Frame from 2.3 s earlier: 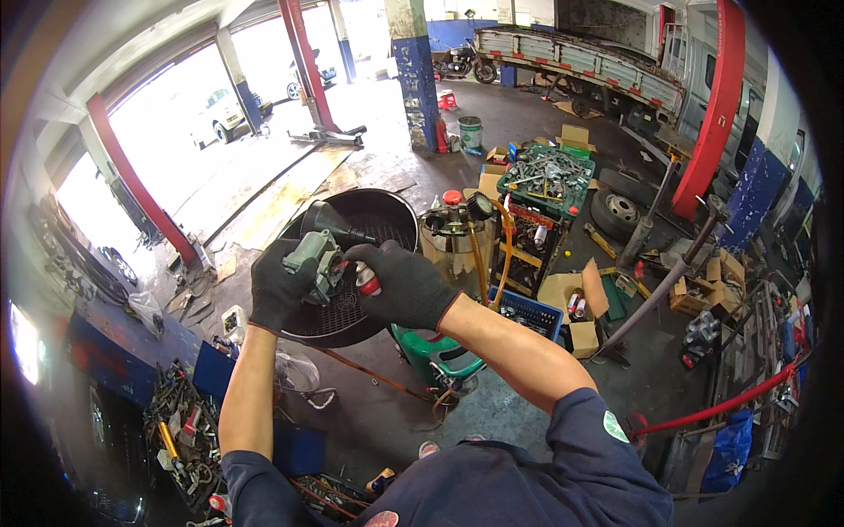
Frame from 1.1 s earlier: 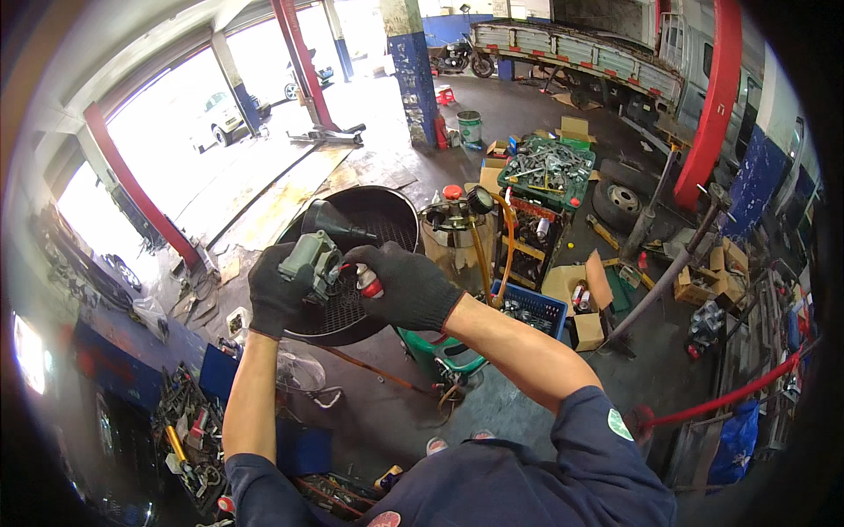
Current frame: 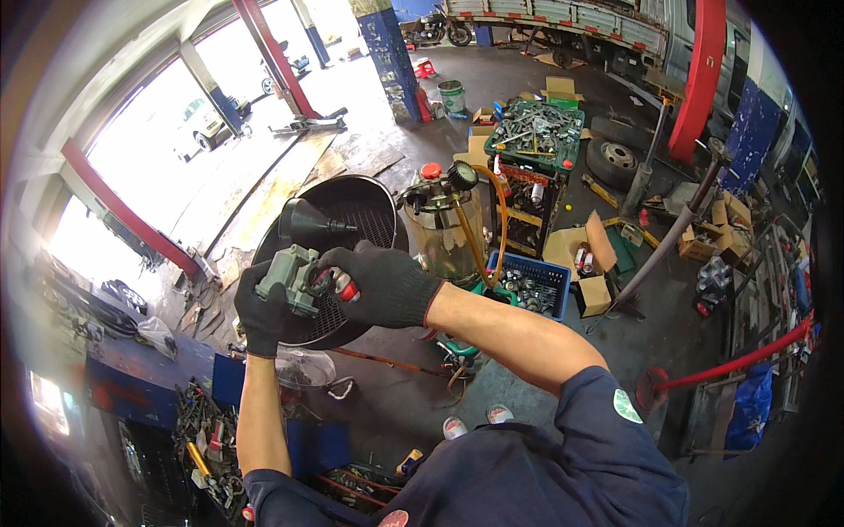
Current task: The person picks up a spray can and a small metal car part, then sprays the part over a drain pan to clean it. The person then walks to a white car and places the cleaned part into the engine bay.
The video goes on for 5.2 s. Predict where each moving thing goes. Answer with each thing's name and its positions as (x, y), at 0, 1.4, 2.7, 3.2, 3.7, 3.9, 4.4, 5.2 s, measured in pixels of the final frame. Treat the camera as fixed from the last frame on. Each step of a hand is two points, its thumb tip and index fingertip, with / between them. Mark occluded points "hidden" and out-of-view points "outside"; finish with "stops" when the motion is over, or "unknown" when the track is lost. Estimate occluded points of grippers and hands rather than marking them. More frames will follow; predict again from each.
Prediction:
grey metal throttle body: (294, 279) (281, 295) (290, 281) (308, 298) (310, 292) (303, 297) (302, 292) (306, 280)
red and white spray can with straw: (348, 289) (347, 309) (364, 288) (403, 291) (395, 295) (390, 307) (369, 312) (355, 304)
left hand: (277, 285)/(270, 267) (241, 301)/(256, 269) (283, 284)/(271, 271) (298, 322)/(307, 312) (300, 297)/(297, 268) (293, 303)/(290, 273) (294, 297)/(290, 266) (299, 282)/(292, 250)
right hand: (342, 301)/(326, 264) (341, 332)/(323, 277) (359, 305)/(341, 259) (391, 309)/(377, 257) (382, 314)/(372, 264) (380, 323)/(370, 280) (364, 328)/(345, 282) (359, 314)/(331, 274)

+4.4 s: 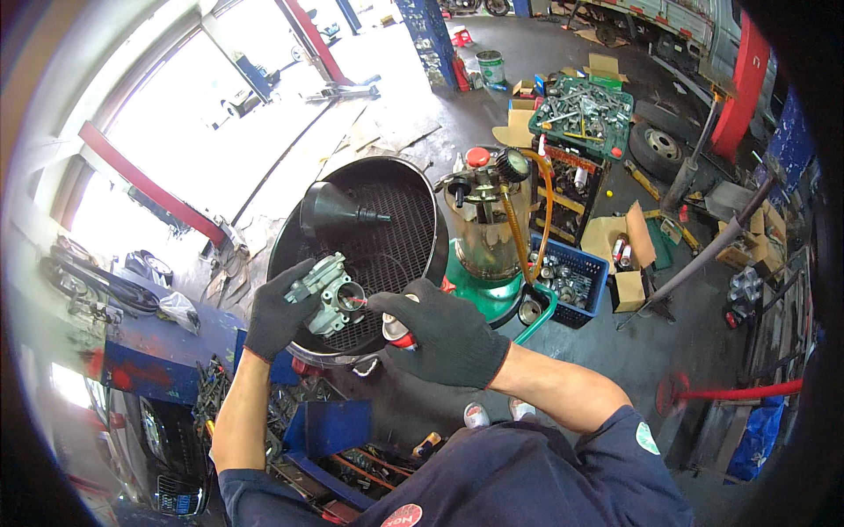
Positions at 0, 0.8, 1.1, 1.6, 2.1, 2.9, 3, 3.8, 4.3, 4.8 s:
grey metal throttle body: (326, 294) (329, 283) (331, 279) (329, 279) (333, 282) (331, 276) (332, 276) (323, 280) (325, 268) (327, 266)
red and white spray can with straw: (401, 335) (384, 322) (386, 312) (404, 321) (399, 309) (413, 325) (415, 323) (392, 313) (386, 300) (390, 301)
left hand: (316, 300)/(312, 264) (321, 287)/(313, 249) (322, 284)/(315, 248) (318, 286)/(310, 248) (323, 288)/(312, 251) (317, 287)/(311, 249) (317, 287)/(311, 250) (311, 295)/(299, 260) (312, 283)/(299, 249) (315, 286)/(307, 248)
right hand: (393, 351)/(373, 300) (389, 332)/(357, 287) (389, 328)/(363, 281) (398, 347)/(373, 289) (396, 346)/(364, 304) (409, 340)/(386, 292) (411, 338)/(389, 290) (387, 328)/(370, 278) (383, 315)/(366, 266) (388, 316)/(369, 265)

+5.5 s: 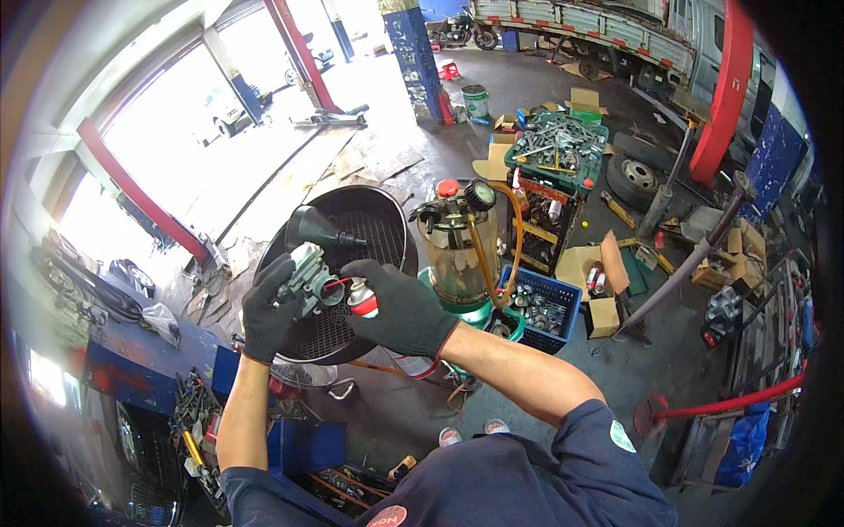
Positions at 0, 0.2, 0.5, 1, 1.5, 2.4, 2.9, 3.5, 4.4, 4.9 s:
grey metal throttle body: (310, 279) (308, 280) (310, 281) (308, 283) (307, 286) (302, 315) (304, 314) (302, 318) (304, 314) (304, 307)
red and white spray can with straw: (367, 306) (368, 305) (366, 308) (366, 312) (368, 314) (415, 360) (402, 355) (389, 351) (345, 338) (343, 332)
left hand: (294, 299)/(291, 264) (295, 300)/(289, 266) (295, 302)/(290, 267) (294, 304)/(290, 270) (296, 304)/(286, 269) (287, 334)/(269, 302) (291, 333)/(273, 302) (285, 331)/(274, 304) (296, 322)/(280, 301) (300, 313)/(284, 294)
right hand: (352, 318)/(349, 271) (355, 318)/(351, 271) (355, 323)/(350, 274) (356, 326)/(349, 280) (352, 326)/(350, 278) (398, 383)/(394, 325) (389, 382)/(381, 323) (375, 377)/(366, 326) (343, 356)/(321, 314) (339, 354)/(318, 308)

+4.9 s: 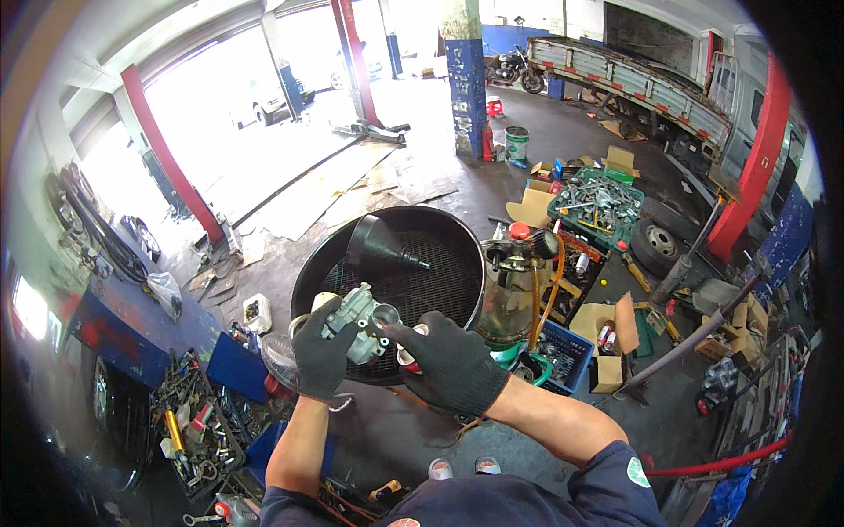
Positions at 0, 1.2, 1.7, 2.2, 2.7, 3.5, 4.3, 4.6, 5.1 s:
grey metal throttle body: (359, 321) (366, 308) (368, 309) (364, 312) (366, 310) (364, 306) (359, 306) (367, 316) (383, 306)
red and white spray can with straw: (411, 357) (422, 346) (430, 350) (442, 361) (430, 356) (479, 369) (508, 369) (502, 371) (508, 374)
left hand: (353, 327)/(339, 303) (357, 319)/(347, 293) (358, 314)/(345, 287) (354, 318)/(340, 292) (353, 319)/(340, 290) (349, 315)/(333, 287) (330, 297)/(347, 298) (349, 303)/(359, 311) (368, 293)/(353, 278)
right hand: (401, 378)/(390, 328) (419, 359)/(404, 314) (423, 365)/(406, 322) (434, 379)/(420, 334) (413, 386)/(405, 341) (458, 381)/(463, 330) (482, 386)/(503, 333) (477, 387)/(496, 333) (484, 388)/(503, 339)

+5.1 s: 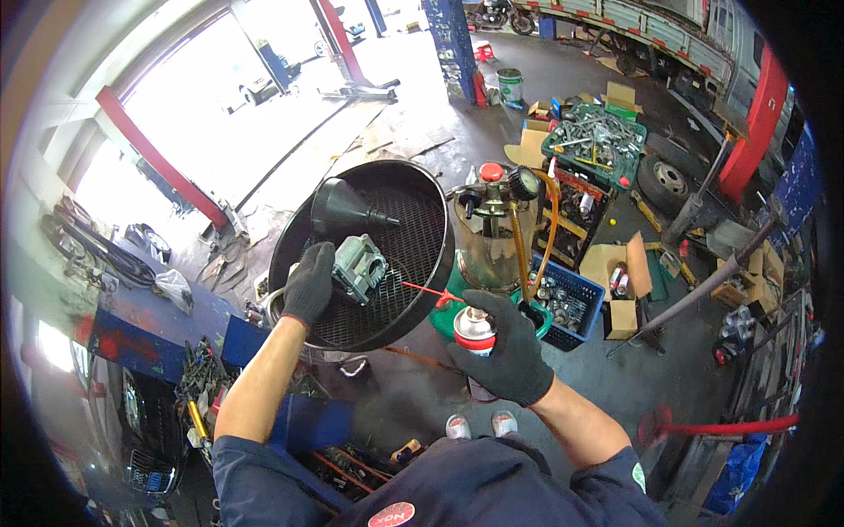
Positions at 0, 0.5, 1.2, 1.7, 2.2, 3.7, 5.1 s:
grey metal throttle body: (357, 269) (346, 278) (354, 291) (351, 290) (351, 289) (326, 263) (304, 281)
red and white spray can with straw: (476, 336) (449, 321) (397, 314) (397, 319) (405, 313) (400, 205) (407, 221)
left hand: (338, 258)/(326, 244) (324, 271)/(315, 269) (333, 277)/(322, 278) (333, 277)/(319, 279) (334, 279)/(318, 278) (336, 296)/(325, 271) (309, 287)/(290, 280)
right hand: (451, 352)/(466, 296) (429, 340)/(429, 276) (383, 337)/(369, 285) (398, 336)/(372, 295) (392, 333)/(380, 288) (375, 217)/(404, 147) (377, 287)/(356, 278)

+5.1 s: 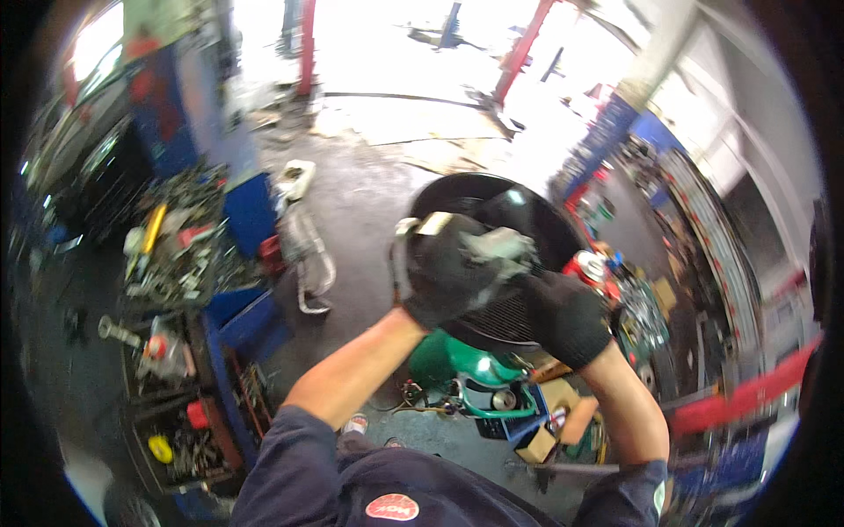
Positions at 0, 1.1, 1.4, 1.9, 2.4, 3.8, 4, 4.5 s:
grey metal throttle body: (496, 254) (506, 254) (507, 257) (506, 261) (507, 269) (511, 275) (518, 268) (520, 275)
left hand: (500, 264)/(477, 238) (496, 252)/(491, 223) (500, 253)/(494, 225) (495, 259)/(491, 225) (495, 267)/(497, 233) (500, 283)/(488, 246) (503, 286)/(487, 246) (506, 290)/(491, 246)
right hand: (531, 308)/(524, 288) (506, 307)/(499, 286) (512, 299)/(511, 281) (497, 324)/(503, 289) (494, 335)/(498, 299) (508, 320)/(510, 299) (551, 326)/(538, 292) (530, 330)/(525, 288)

